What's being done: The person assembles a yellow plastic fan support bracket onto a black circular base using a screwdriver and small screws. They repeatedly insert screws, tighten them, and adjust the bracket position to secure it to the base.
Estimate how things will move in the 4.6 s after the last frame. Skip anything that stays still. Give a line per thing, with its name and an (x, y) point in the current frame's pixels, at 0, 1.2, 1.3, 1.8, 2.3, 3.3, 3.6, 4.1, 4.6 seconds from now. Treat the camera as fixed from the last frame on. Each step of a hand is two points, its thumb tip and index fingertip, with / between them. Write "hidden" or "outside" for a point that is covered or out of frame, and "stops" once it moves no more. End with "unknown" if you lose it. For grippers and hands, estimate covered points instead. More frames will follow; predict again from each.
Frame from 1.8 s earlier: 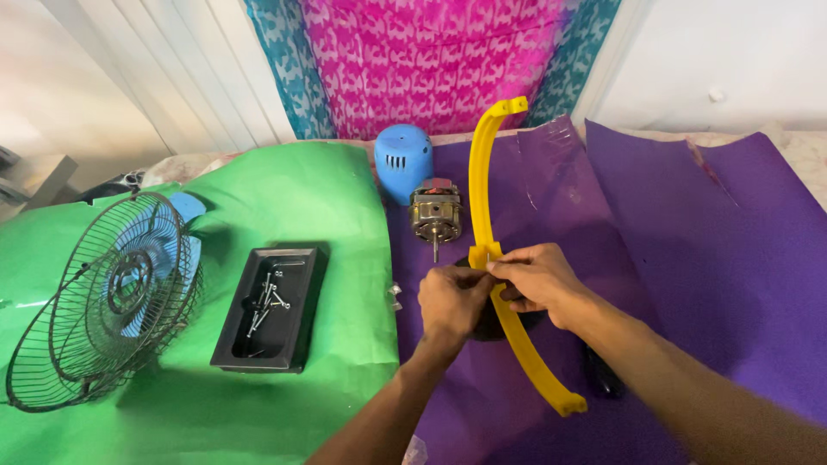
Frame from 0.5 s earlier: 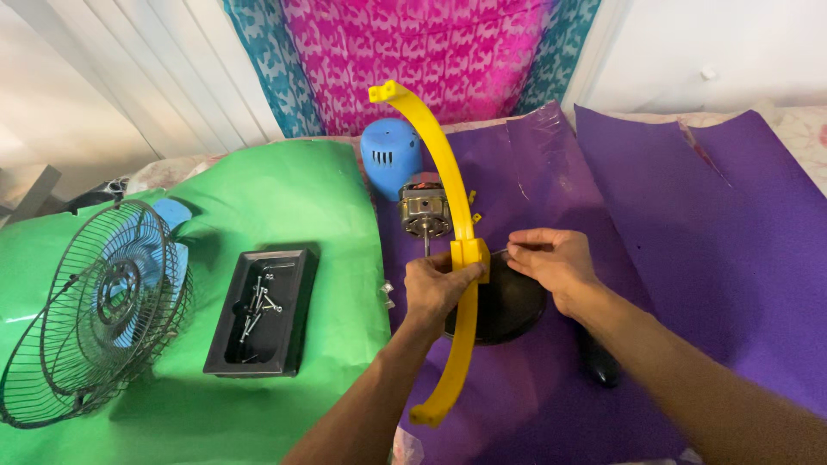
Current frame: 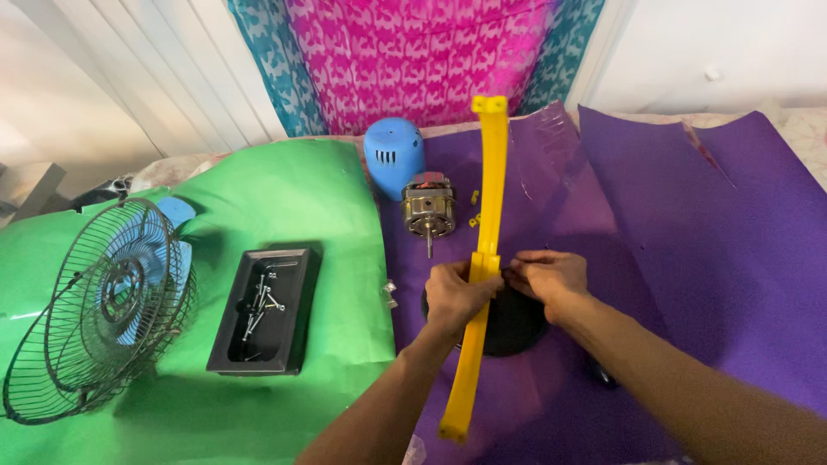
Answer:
yellow curved plastic bracket: (486, 269) (488, 272) (487, 271) (488, 271) (486, 270) (483, 270) (485, 272) (490, 270) (507, 255)
left hand: (499, 284)/(484, 275) (504, 290)/(488, 276) (504, 291)/(489, 277) (505, 291)/(491, 277) (503, 287)/(490, 274) (492, 279)/(480, 260) (489, 279)/(479, 259) (492, 280)/(480, 256) (501, 266)/(473, 222)
right hand: (517, 263)/(514, 259) (515, 273)/(511, 268) (517, 277)/(508, 272) (514, 274)/(506, 274) (510, 268)/(507, 264) (507, 262)/(506, 253) (507, 261)/(501, 255) (510, 253)/(507, 254) (521, 236)/(508, 233)

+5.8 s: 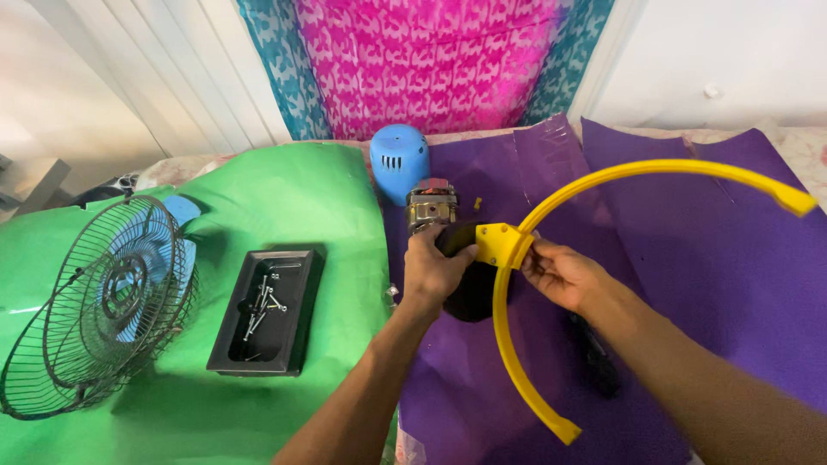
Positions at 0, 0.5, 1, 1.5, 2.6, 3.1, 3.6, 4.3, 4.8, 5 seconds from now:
yellow curved plastic bracket: (512, 247) (514, 265) (488, 270) (491, 270) (485, 268) stops
black circular fan base: (476, 278) (496, 303) (493, 306) (496, 306) (492, 304) stops
left hand: (473, 251)/(457, 232) (489, 281)/(463, 276) (481, 284)/(473, 279) (493, 286)/(481, 293) (483, 281)/(476, 288) (491, 284)/(475, 291) (484, 287)/(475, 291) (485, 288)/(477, 292) (479, 284)/(480, 284) (483, 286)/(475, 290)
right hand: (531, 238)/(520, 237) (538, 268)/(527, 262) (521, 272)/(515, 271) (522, 281)/(516, 279) (521, 276)/(513, 278) (515, 279)/(507, 284) (516, 278)/(508, 286) (507, 279)/(503, 287) (507, 280)/(502, 279) (506, 282)/(501, 281)

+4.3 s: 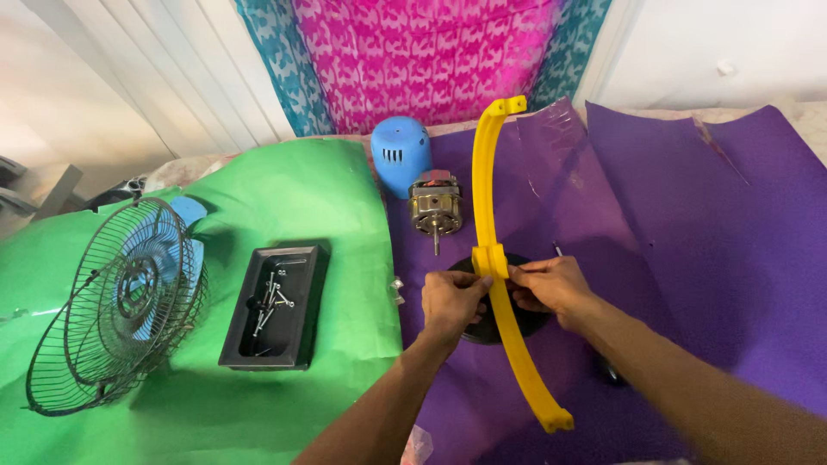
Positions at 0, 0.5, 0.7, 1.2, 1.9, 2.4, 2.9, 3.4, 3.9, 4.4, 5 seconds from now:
yellow curved plastic bracket: (490, 262) (485, 256) (485, 258) (479, 233) (480, 238) (477, 235) (475, 238) (509, 227) (512, 232) (518, 224) (468, 228)
black circular fan base: (496, 298) (492, 293) (494, 293) (518, 235) (522, 229) (518, 227) (523, 227) (500, 274) (506, 278) (514, 267) (513, 215)
left hand: (488, 279)/(480, 283) (482, 274)/(484, 275) (487, 276)/(479, 281) (488, 240)/(491, 249) (503, 254)/(499, 251) (499, 253)/(496, 246) (495, 254)/(492, 249) (484, 247)/(492, 233) (471, 242)/(471, 227) (474, 252)/(475, 240) (486, 218)/(476, 223)
right hand: (511, 269)/(508, 277) (511, 270)/(506, 269) (510, 272)/(505, 271) (511, 249)/(510, 240) (504, 239)/(509, 240) (509, 234)/(514, 216) (508, 265)/(497, 241) (513, 251)/(505, 239) (527, 254)/(516, 242) (529, 250)/(522, 231) (516, 246)/(496, 221)

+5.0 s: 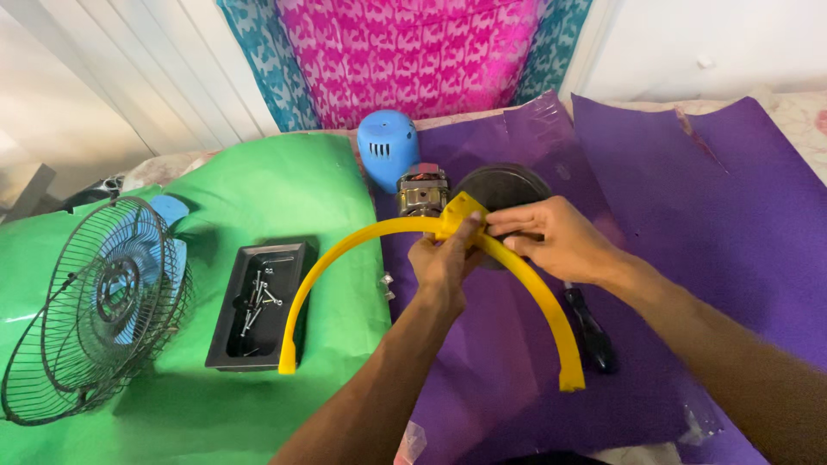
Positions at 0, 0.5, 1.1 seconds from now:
black circular fan base: (501, 211) (488, 218) (506, 229)
left hand: (474, 214)/(465, 219) (448, 216)/(453, 227) (471, 222)/(465, 231)
right hand: (505, 242)/(484, 217) (555, 299)/(547, 280) (556, 298)/(540, 295)

